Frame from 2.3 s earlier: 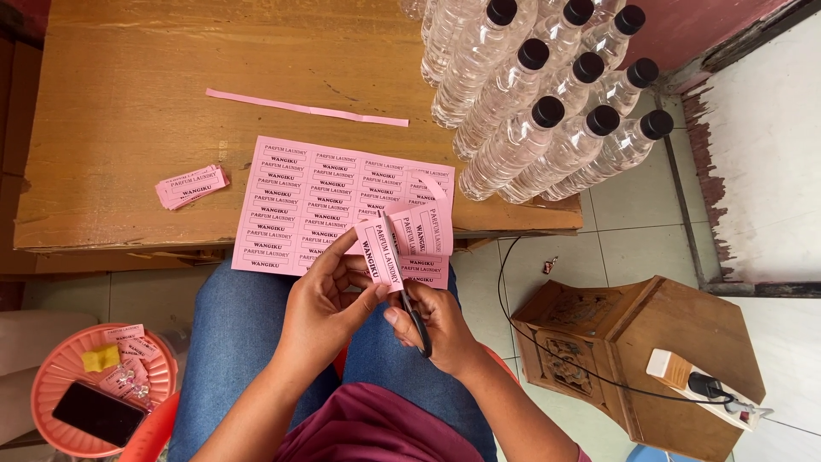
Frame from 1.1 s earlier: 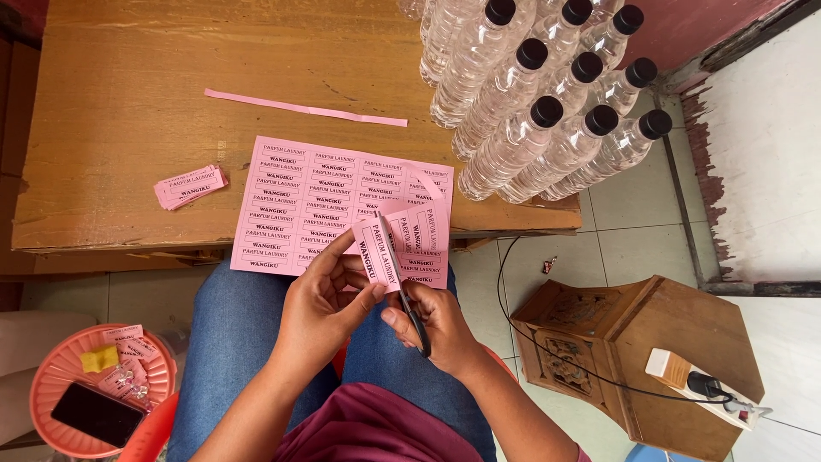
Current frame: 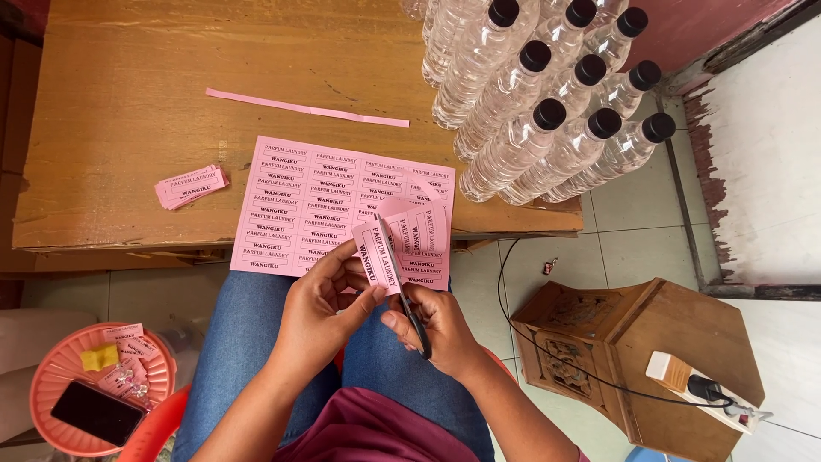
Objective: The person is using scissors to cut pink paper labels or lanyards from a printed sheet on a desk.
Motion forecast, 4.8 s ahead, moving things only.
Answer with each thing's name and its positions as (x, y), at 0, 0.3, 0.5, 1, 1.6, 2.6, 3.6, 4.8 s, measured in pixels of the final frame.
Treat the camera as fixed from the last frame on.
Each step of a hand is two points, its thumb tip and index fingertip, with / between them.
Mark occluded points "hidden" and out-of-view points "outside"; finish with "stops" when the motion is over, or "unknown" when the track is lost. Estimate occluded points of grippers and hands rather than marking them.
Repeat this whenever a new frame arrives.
partly cut pink label sheet: (414, 231) (415, 229) (413, 230) (414, 226) (408, 218) (397, 216) (349, 233) (322, 226)
single pink label: (376, 257) (376, 257) (374, 257) (375, 258) (373, 259) (371, 258) (308, 218) (208, 200)
left hand: (383, 292)/(368, 237) (383, 292)/(367, 238) (384, 292)/(368, 238) (384, 292)/(369, 239) (382, 292)/(367, 241) (379, 291)/(367, 242) (324, 239)/(306, 196) (214, 213)/(193, 183)
right hand: (381, 313)/(392, 322) (381, 312)/(393, 323) (382, 314)/(392, 323) (382, 313)/(394, 324) (379, 315)/(392, 324) (378, 319)/(391, 324) (384, 295)/(388, 290) (381, 299)/(385, 293)

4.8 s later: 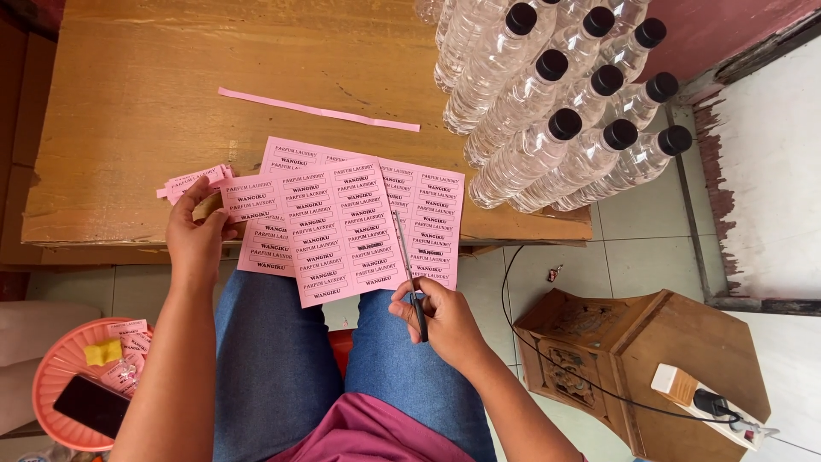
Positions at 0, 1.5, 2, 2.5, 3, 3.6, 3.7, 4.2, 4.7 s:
partly cut pink label sheet: (331, 228) (384, 244) stops
single pink label: (218, 199) (291, 180) (273, 181) (200, 179) (210, 178) (214, 176) (215, 178) (220, 175) (200, 186)
full pink label sheet: (351, 213) (373, 217) stops
left hand: (223, 212)/(204, 182) (282, 190)/(273, 171) (273, 179)/(270, 176) (183, 187)/(187, 177) (216, 195)/(203, 157) (210, 196)/(215, 151) (214, 197)/(218, 150) (220, 196)/(225, 147) (319, 233)/(319, 214)

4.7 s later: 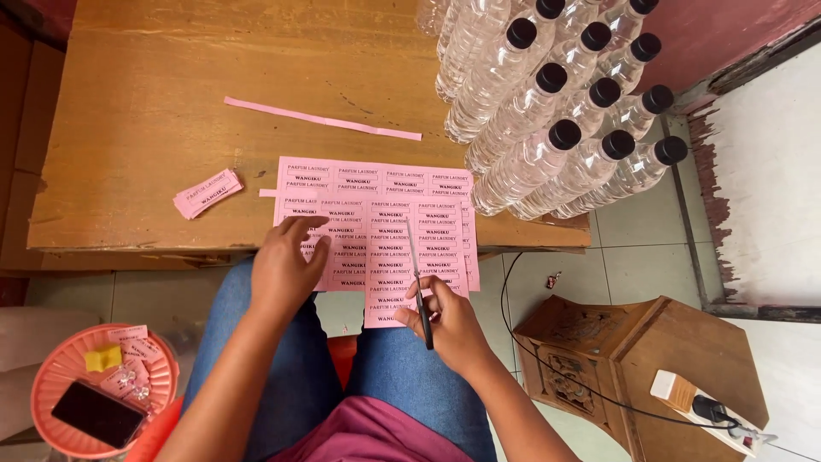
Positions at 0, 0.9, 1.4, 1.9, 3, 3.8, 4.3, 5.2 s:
black-handled scissors: (418, 289) (385, 288) (423, 302) (427, 289) (417, 292) (416, 291) (409, 301) (401, 318)
left hand: (323, 240)/(324, 222) (398, 297)/(412, 278) (440, 451)/(467, 438) outside/(381, 440) (354, 245)/(354, 194) (343, 211)/(341, 213) (322, 226)/(330, 229) (323, 240)/(334, 241)
right hand: (398, 316)/(411, 299) (404, 332)/(398, 316) (404, 307)/(407, 298) (409, 301)/(413, 287) (403, 312)/(404, 294) (404, 317)/(404, 300) (394, 330)/(397, 315) (392, 356)/(391, 340)

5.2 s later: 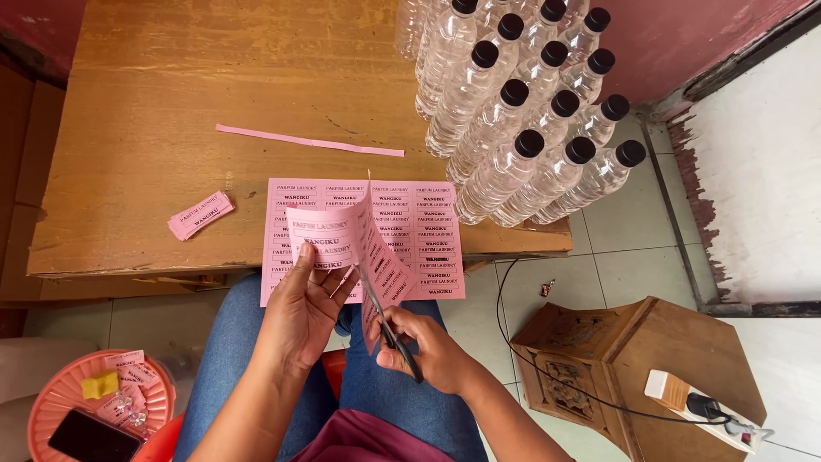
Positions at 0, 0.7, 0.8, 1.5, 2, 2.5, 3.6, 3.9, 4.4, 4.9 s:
black-handled scissors: (382, 321) (399, 314) (399, 308) (406, 306) (405, 305) (408, 301) stops
partly cut pink label sheet: (364, 254) (378, 269) (379, 266) stops
left hand: (307, 251)/(318, 252) (342, 279)/(346, 275) (344, 282)/(346, 281) (326, 280)/(329, 282) (325, 283)/(325, 277) (332, 290)/(327, 272) (329, 288)/(321, 270) (329, 289)/(321, 271) (331, 289)/(324, 272) (334, 290)/(326, 265)
right hand: (374, 356)/(375, 344) (394, 351)/(385, 337) (394, 353)/(386, 340) (396, 346)/(397, 336) (391, 342)/(398, 337) (393, 337)/(400, 336) stops

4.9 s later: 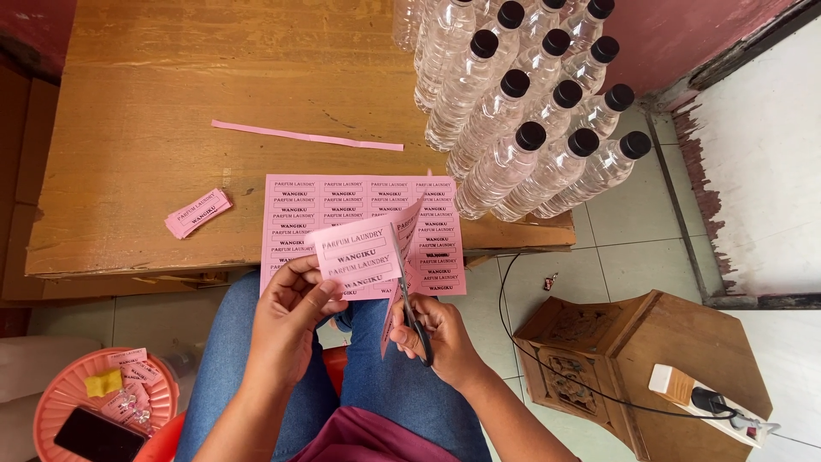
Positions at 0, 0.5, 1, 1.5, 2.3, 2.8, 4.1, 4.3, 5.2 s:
black-handled scissors: (405, 295) (402, 301) (402, 303) (403, 305) (388, 323) (381, 321) (393, 315) stops
partly cut pink label sheet: (381, 257) (390, 249) (392, 253) (387, 256) (348, 255) (350, 249) (378, 253) stops
left hand: (333, 287)/(324, 262) (378, 290)/(375, 276) (384, 290)/(379, 294) (382, 291)/(376, 305) (351, 272)/(348, 267) (343, 259)/(336, 247) (365, 281)/(362, 256) (365, 282)/(360, 262) (365, 283)/(357, 260)
right hand: (388, 331)/(399, 331) (383, 333)/(393, 328) (383, 335)/(392, 330) (383, 336)/(393, 335) (374, 363)/(386, 347) (367, 372)/(380, 352) (387, 365)/(389, 349) stops

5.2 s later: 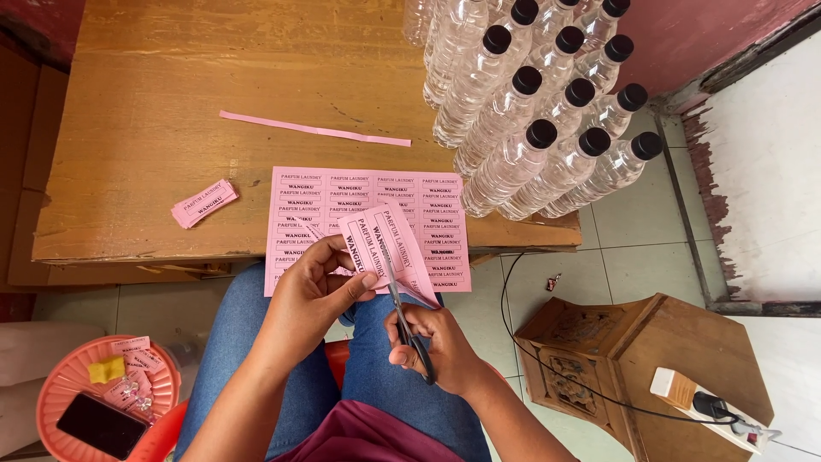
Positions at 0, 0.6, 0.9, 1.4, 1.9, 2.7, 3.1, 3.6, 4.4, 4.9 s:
left hand: (371, 278)/(363, 255) (370, 280)/(360, 231) (371, 279)/(363, 230) (370, 278)/(364, 228) (371, 278)/(365, 228) (371, 276)/(370, 233) (369, 277)/(367, 230) (369, 277)/(369, 233) (369, 279)/(368, 232) (365, 275)/(363, 230)
right hand: (389, 357)/(395, 346) (387, 355)/(397, 346) (386, 354)/(397, 347) (383, 349)/(399, 348) (383, 349)/(399, 347) (383, 347)/(398, 347) (382, 347)/(398, 346) (381, 346)/(398, 347) (383, 353)/(401, 347) (375, 347)/(371, 317)

